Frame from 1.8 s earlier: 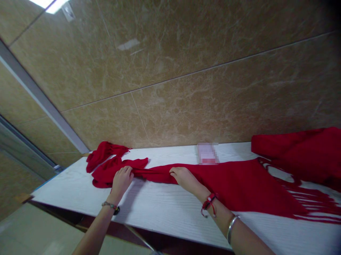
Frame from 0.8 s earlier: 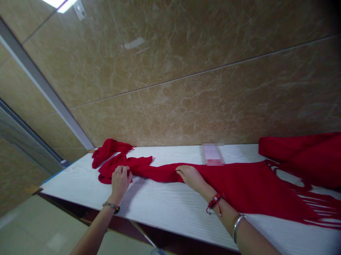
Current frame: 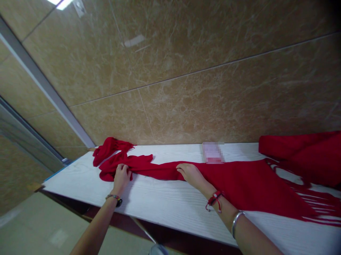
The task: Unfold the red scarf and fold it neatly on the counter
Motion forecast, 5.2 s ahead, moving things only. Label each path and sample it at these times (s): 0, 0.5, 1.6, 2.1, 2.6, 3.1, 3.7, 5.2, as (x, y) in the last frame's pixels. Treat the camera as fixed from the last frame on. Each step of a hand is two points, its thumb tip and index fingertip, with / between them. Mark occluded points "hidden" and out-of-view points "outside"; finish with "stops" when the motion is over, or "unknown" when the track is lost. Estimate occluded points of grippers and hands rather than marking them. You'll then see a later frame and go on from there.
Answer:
long red fringed scarf: (184, 171) (184, 171) (180, 173) (177, 176) (175, 181) (175, 180) (174, 181) (175, 178)
left hand: (130, 170)/(131, 169) (123, 171)/(123, 170) unknown
right hand: (177, 169)/(175, 170) (179, 167)/(176, 169) (177, 184)/(174, 187) (178, 188)/(174, 191) (190, 196)/(183, 192) (201, 194)/(189, 185) (197, 205)/(190, 189) (197, 185)/(196, 172)

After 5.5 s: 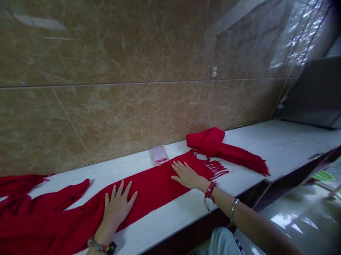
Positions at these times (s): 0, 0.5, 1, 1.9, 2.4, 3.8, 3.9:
long red fringed scarf: (127, 197) (129, 196) (133, 193) (134, 193) stops
left hand: (135, 192)/(130, 182) (137, 193)/(134, 182) (148, 211)/(149, 200) (149, 211)/(151, 200) (142, 207)/(151, 199) (147, 208)/(151, 200) (146, 206)/(151, 201)
right hand: (173, 177)/(172, 166) (180, 176)/(177, 166) (174, 198)/(170, 195) (176, 195)/(169, 195) (175, 196)/(168, 192) (170, 196)/(169, 199) (170, 197)/(168, 198)

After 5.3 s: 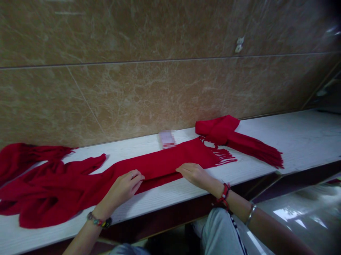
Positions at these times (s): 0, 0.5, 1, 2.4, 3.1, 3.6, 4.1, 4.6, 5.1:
left hand: (141, 182)/(145, 181) (141, 185)/(145, 185) (145, 189)/(148, 190) (150, 185)/(155, 186) (158, 173)/(164, 170) (152, 162)/(149, 155) (161, 181)/(160, 160) (138, 189)/(144, 184) (136, 188)/(142, 187)
right hand: (181, 174)/(176, 173) (182, 176)/(179, 176) (181, 178)/(178, 179) (176, 180)/(175, 181) (175, 180)/(173, 181) (175, 179)/(174, 181) (177, 178)/(174, 180) (162, 184)/(160, 185) (160, 181)/(160, 184)

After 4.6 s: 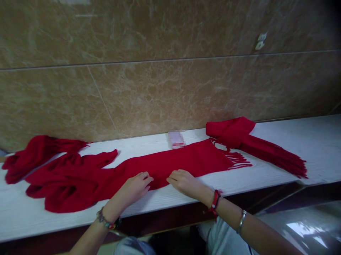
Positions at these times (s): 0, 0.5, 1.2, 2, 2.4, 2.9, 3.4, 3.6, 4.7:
left hand: (148, 186)/(154, 181) (146, 184)/(152, 184) (143, 189)/(149, 189) (157, 187)/(157, 164) (164, 181)/(164, 164) (164, 181)/(167, 168) (160, 166)/(162, 158) (165, 165)/(169, 157) (142, 189)/(152, 184)
right hand: (172, 183)/(169, 183) (169, 180)/(170, 182) (165, 186)/(166, 189) (169, 188)/(169, 190) (172, 182)/(169, 183) (174, 186)/(171, 186) (175, 186)/(171, 187) (175, 186)/(171, 187) (184, 182)/(178, 176)

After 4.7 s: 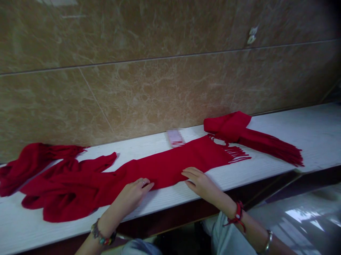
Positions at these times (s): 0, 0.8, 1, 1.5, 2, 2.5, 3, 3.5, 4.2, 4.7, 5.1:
long red fringed scarf: (152, 172) (152, 173) (150, 172) (150, 173) (152, 173) (151, 173) (152, 174) (151, 176) (146, 177) stops
left hand: (144, 190)/(154, 184) (139, 191)/(146, 191) (140, 191)/(145, 191) (136, 192)/(142, 193) (138, 194)/(143, 194) (144, 194)/(149, 191) (153, 185)/(160, 175) (132, 164)/(133, 158) (88, 178)/(92, 174) (111, 186)/(116, 178) (115, 201)/(120, 196)
right hand: (187, 180)/(180, 174) (184, 182)/(180, 179) (162, 193)/(161, 189) (158, 188)/(157, 188) (161, 186)/(162, 188) (158, 194)/(157, 194) (159, 196)/(159, 196) (159, 195)/(157, 195) (163, 190)/(160, 194) (162, 190)/(160, 193) (164, 187)/(159, 179)

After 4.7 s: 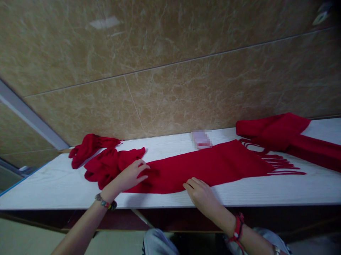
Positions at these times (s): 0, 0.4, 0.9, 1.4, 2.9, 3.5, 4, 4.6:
long red fringed scarf: (173, 174) (174, 173) (178, 171) (180, 167) stops
left hand: (143, 174)/(147, 168) (146, 187)/(149, 185) (168, 182)/(168, 166) (177, 185)/(185, 181) (177, 182)/(184, 182) (186, 188)/(196, 190) (188, 178)/(196, 177) (181, 177)/(189, 170)
right hand: (188, 187)/(185, 190) (190, 185)/(185, 176) (209, 178)/(203, 167) (206, 185)/(201, 181) (200, 183)/(201, 186) (203, 191)/(201, 190) stops

